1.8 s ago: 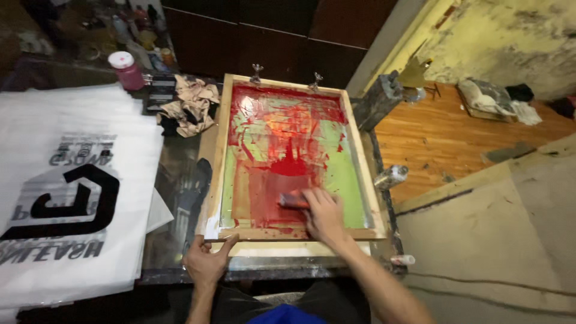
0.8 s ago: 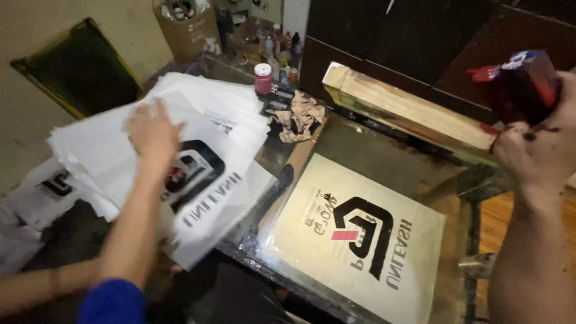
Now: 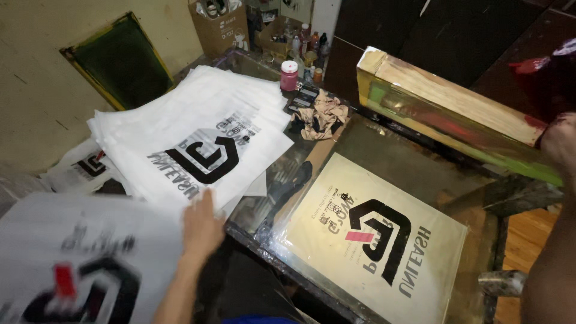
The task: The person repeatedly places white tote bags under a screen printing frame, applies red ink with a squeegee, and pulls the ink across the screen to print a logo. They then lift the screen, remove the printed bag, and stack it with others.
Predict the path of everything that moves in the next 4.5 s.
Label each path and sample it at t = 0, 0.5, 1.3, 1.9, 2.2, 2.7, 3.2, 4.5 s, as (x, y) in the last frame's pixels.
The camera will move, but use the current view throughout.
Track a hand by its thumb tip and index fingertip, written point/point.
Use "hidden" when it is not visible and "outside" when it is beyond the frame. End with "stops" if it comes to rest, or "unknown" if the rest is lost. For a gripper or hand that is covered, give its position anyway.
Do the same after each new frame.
ink-stained squeegee: (549, 83) (558, 85) (560, 102) (549, 101) (550, 103) (550, 110) (393, 197) (371, 248)
wooden screen printing frame: (459, 117) (452, 118) (478, 118) (481, 118) (477, 119) (468, 140) (386, 200) (388, 197)
white bag with black logo: (205, 153) (216, 157) (333, 241) (370, 236) (371, 236) (375, 236) hidden hidden
left hand: (224, 221)/(215, 199) (250, 208)/(239, 196) (344, 260)/(335, 226) (371, 261)/(363, 221) (373, 260)/(363, 221) (365, 233)/(351, 207) (303, 246)/(286, 240) (306, 242)/(281, 242)
right hand: (561, 113)/(561, 132) (568, 125)/outside (570, 126)/outside (569, 131)/outside (567, 129)/outside (546, 160)/outside (396, 214)/(404, 198) (382, 265)/(382, 245)

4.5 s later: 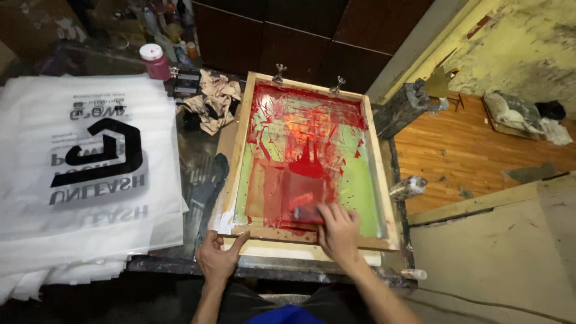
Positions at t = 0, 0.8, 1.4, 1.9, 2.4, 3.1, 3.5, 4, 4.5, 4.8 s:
ink-stained squeegee: (309, 214) (404, 39) (405, 20) (405, 21) (404, 34) (415, 35) (402, 31) (391, 78) (292, 214) (293, 180)
wooden screen printing frame: (306, 162) (351, 84) (342, 70) (345, 70) (365, 67) (356, 61) (360, 63) (356, 110) (304, 159) (302, 162)
white bag with black logo: hidden (230, 213) (43, 271) hidden hidden hidden hidden hidden hidden hidden
white bag with black logo: (95, 157) (95, 157) (95, 157) (110, 165) (278, 233) (307, 201) (302, 199) (306, 200) hidden hidden
left hand: (248, 238)/(223, 250) (154, 182)/(148, 184) (291, 243)/(282, 221) (174, 215)/(158, 217) (272, 240)/(251, 213) (299, 231)/(268, 198) (295, 231)/(265, 196) (281, 218)/(266, 199) (249, 243)/(223, 248) (249, 245)/(220, 243)
right hand: (322, 224)/(317, 208) (417, 85)/(428, 37) (418, 59)/(427, 14) (415, 64)/(430, 22) (414, 59)/(435, 55) (413, 46)/(426, 44) (417, 57)/(435, 50) (399, 119)/(415, 81) (310, 227)/(301, 209) (308, 195)/(302, 178)

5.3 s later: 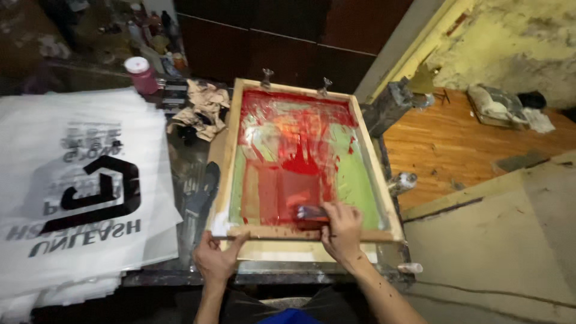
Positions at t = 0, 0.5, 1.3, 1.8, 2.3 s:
ink-stained squeegee: (312, 214) (367, 72) (379, 29) (385, 33) hidden
wooden screen printing frame: (301, 164) (331, 107) (320, 79) (324, 77) (340, 75)
white bag with black logo: hidden (297, 198) (53, 239) (53, 239) hidden
white bag with black logo: (88, 193) (88, 193) (88, 193) (132, 203) (304, 215)
left hand: (246, 239)/(220, 242) (247, 207)/(236, 189) (255, 243)/(247, 227) (218, 242)/(216, 235) (291, 238)/(270, 207)
right hand: (326, 228)/(323, 207) (383, 111)/(389, 72) (394, 60)/(396, 18) (404, 60)/(402, 7) (399, 67)/(411, 68)

